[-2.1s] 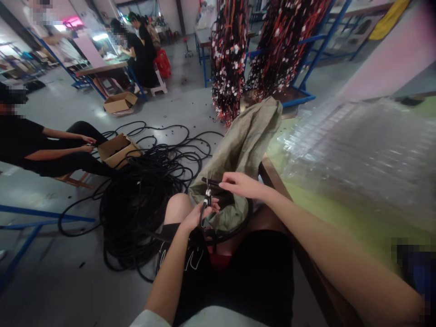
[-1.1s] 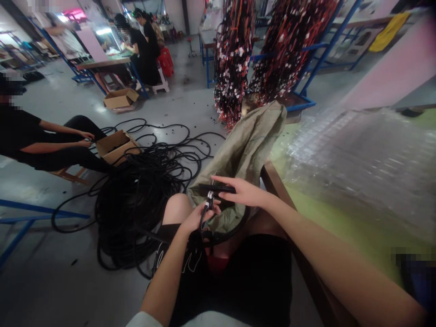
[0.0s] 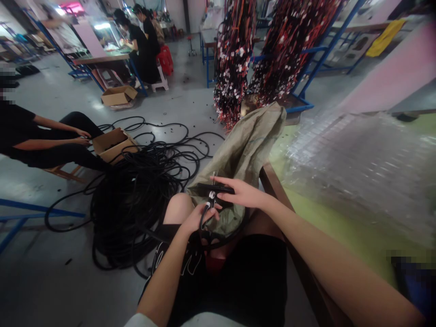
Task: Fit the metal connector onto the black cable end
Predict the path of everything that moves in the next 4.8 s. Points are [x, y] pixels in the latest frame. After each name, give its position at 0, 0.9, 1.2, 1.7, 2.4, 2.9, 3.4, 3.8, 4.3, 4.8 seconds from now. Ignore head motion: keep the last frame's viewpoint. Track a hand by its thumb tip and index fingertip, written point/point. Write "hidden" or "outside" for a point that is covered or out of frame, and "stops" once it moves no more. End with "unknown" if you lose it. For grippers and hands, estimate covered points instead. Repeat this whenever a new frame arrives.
long black corrugated cable tubing: [225, 190] [223, 178] [222, 182] [220, 186] [222, 183] [223, 186] [226, 183] stops
left hand: [216, 209]/[220, 215] [213, 207]/[217, 200] [215, 209]/[219, 204] [214, 211]/[215, 200] [214, 206]/[210, 212] [221, 208]/[218, 214] [217, 202]/[222, 207] [218, 205]/[221, 214] stops
right hand: [219, 196]/[210, 177] [222, 180]/[219, 178] [221, 184]/[217, 181] [221, 182]/[221, 188] [223, 180]/[224, 191] [221, 188]/[225, 189] [225, 178]/[227, 189] [227, 178]/[231, 190] [226, 186]/[229, 186] [227, 178]/[229, 189]

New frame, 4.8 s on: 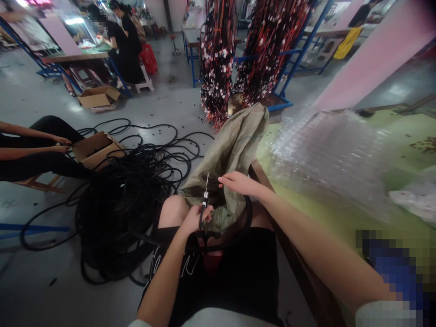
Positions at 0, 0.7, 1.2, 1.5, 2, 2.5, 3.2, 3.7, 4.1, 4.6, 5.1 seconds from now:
left hand: [213, 205]/[213, 213] [215, 207]/[214, 209] [215, 209]/[214, 220] [216, 207]/[216, 213] [216, 207]/[216, 218] [216, 208]/[214, 204] [216, 206]/[213, 206] [215, 205]/[213, 204] [216, 205]/[215, 213] [217, 210]/[217, 211] [217, 206]/[215, 217]
right hand: [219, 178]/[221, 188] [217, 179]/[219, 186] [216, 182]/[218, 192] [217, 181]/[217, 190] [214, 184]/[214, 186] [213, 184]/[212, 181] [213, 183]/[216, 192] [212, 184]/[214, 181] [214, 184]/[216, 182] [214, 188]/[217, 182] [214, 182]/[217, 180]

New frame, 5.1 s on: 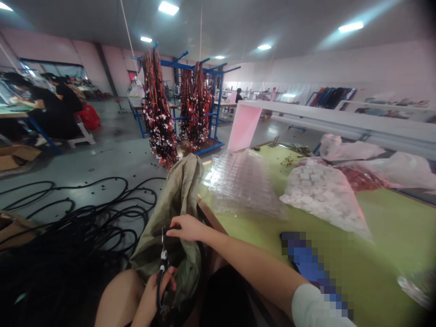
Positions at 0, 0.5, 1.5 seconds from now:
right hand: [167, 235]/[170, 231] [170, 225]/[174, 240] [166, 234]/[176, 248]

